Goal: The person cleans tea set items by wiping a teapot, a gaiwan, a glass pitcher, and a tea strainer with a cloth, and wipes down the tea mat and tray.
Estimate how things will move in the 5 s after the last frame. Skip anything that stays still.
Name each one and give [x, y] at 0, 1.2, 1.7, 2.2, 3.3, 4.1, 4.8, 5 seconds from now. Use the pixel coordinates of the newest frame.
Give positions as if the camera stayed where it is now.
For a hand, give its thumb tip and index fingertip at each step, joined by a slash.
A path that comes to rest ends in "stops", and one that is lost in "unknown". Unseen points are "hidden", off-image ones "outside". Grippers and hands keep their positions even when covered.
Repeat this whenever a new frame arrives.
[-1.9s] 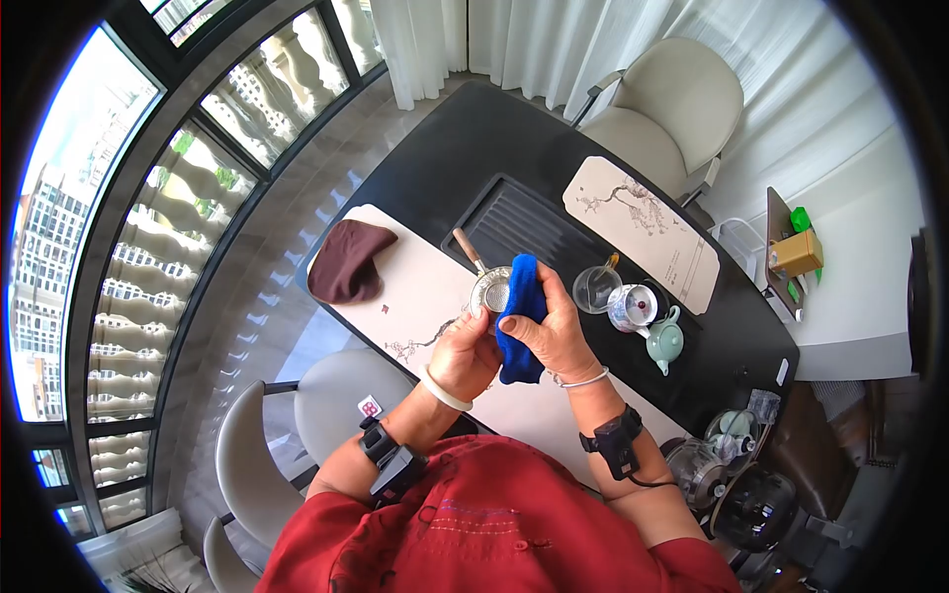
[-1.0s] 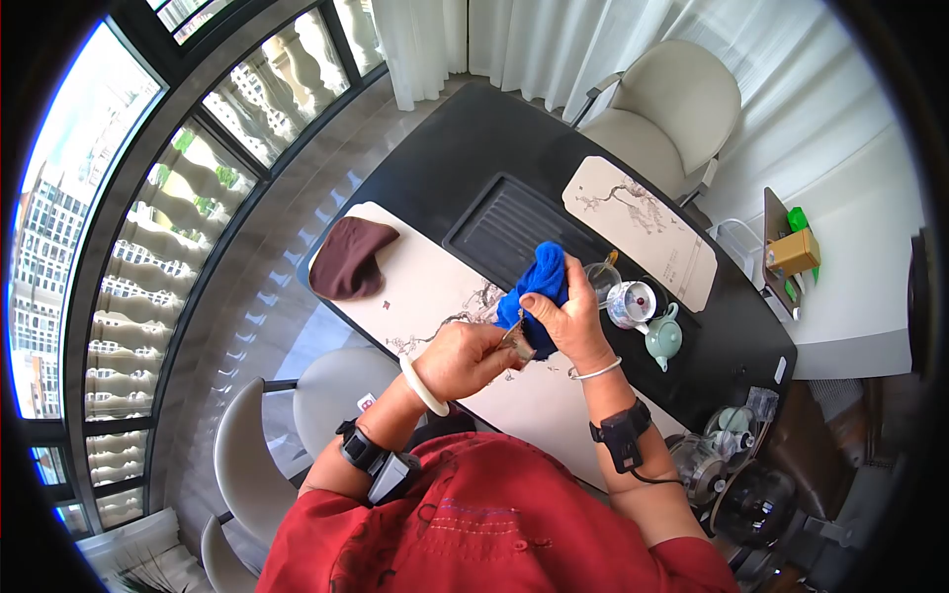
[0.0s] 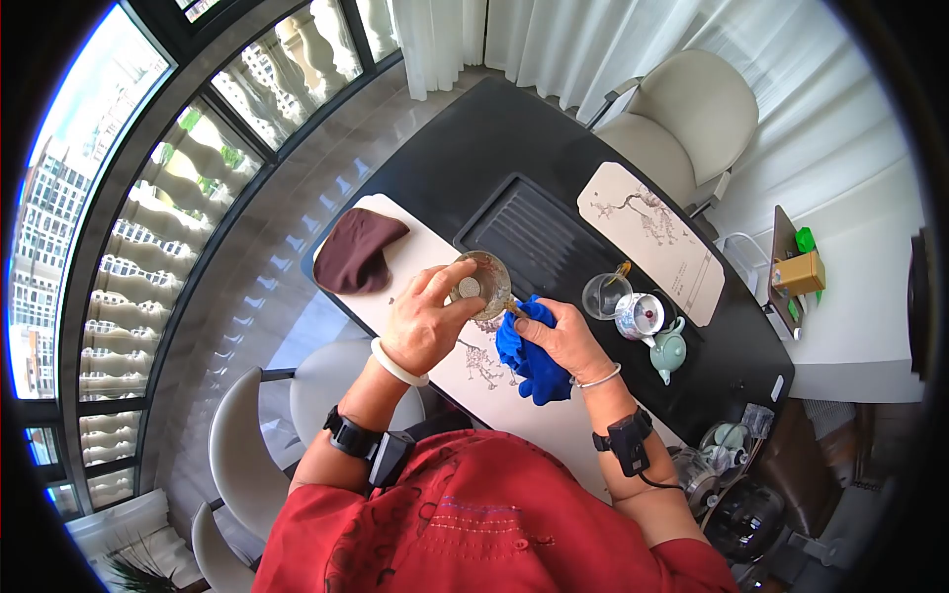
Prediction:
metal tea strainer with wooden handle: [483, 285] [449, 285] [447, 288] [486, 288] [427, 311] stops
blue cloth: [532, 353] [524, 350] [518, 354] [499, 317] [527, 286] [543, 284] [537, 275] [530, 266]
left hand: [465, 310]/[479, 297] [464, 286]/[508, 284] [462, 291]/[493, 294] [478, 327]/[474, 343] [430, 327]/[430, 333] [431, 323]/[430, 317] stops
right hand: [517, 319]/[519, 323] [534, 312]/[532, 316] [523, 351]/[532, 343] [506, 326]/[499, 302] [533, 256]/[551, 234] [578, 238]/[594, 249] [578, 236]/[587, 243] [544, 210]/[553, 218]

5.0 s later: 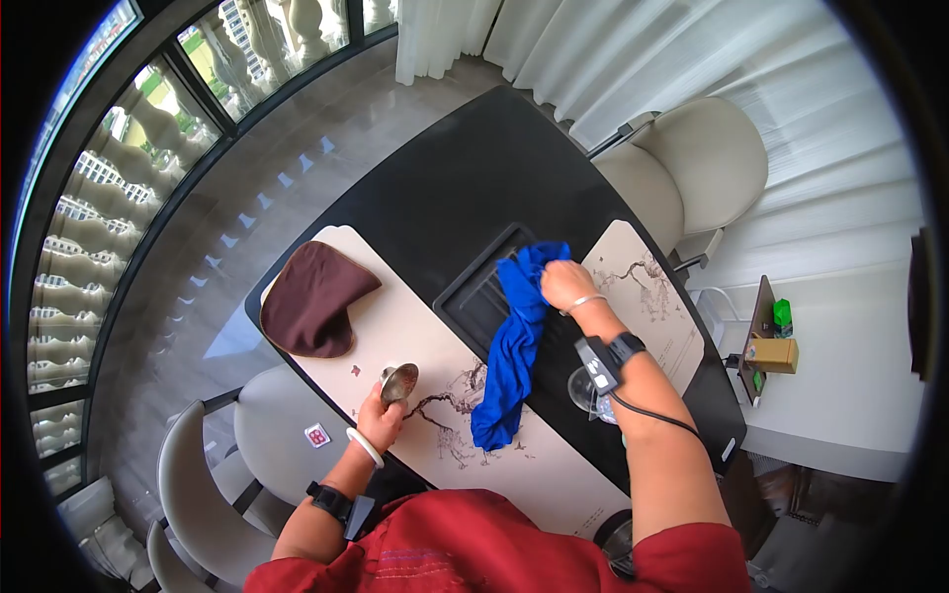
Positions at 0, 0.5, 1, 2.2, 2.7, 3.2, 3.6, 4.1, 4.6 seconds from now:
blue cloth: [516, 335] [515, 330] [516, 334] [506, 317] [500, 314] [472, 347] [466, 331] [459, 340] [502, 406]
right hand: [544, 274]/[551, 282] [541, 282]/[544, 282] [550, 285]/[559, 285] [506, 231]/[508, 223] [501, 243]/[506, 227] [476, 287]/[475, 275] [458, 310]/[473, 286] [446, 322]/[466, 298] [478, 402]/[495, 365]

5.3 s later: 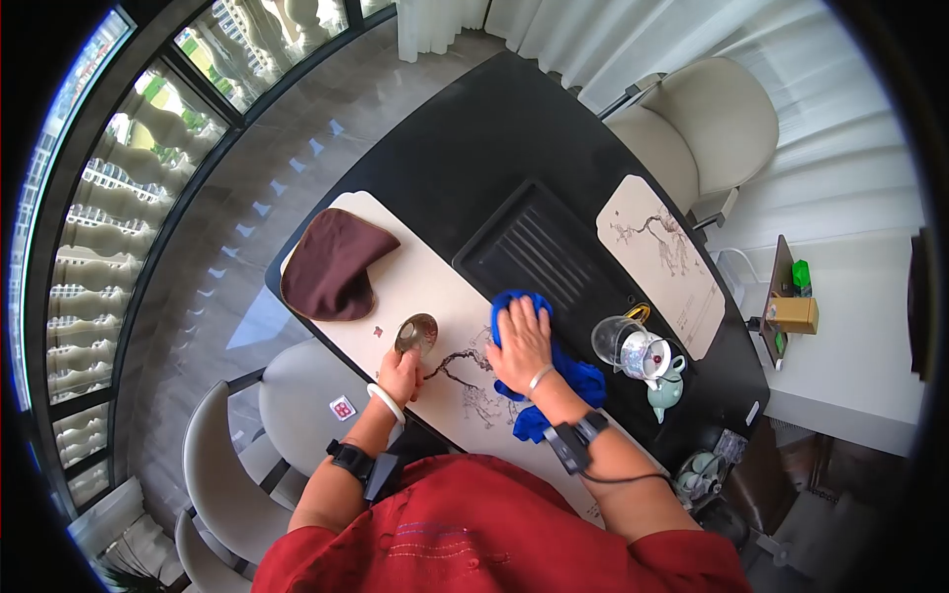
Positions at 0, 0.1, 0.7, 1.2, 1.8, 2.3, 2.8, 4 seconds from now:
blue cloth: [544, 366] [524, 337] [554, 368] [530, 355] [523, 343] [506, 321] [527, 339] [514, 317]
right hand: [489, 347]/[505, 309] [461, 322]/[477, 282] [500, 331]/[531, 300] [516, 323]/[541, 305] [525, 312]/[549, 291] [498, 296]/[513, 279] [532, 308]/[557, 290] [518, 288]/[537, 270]

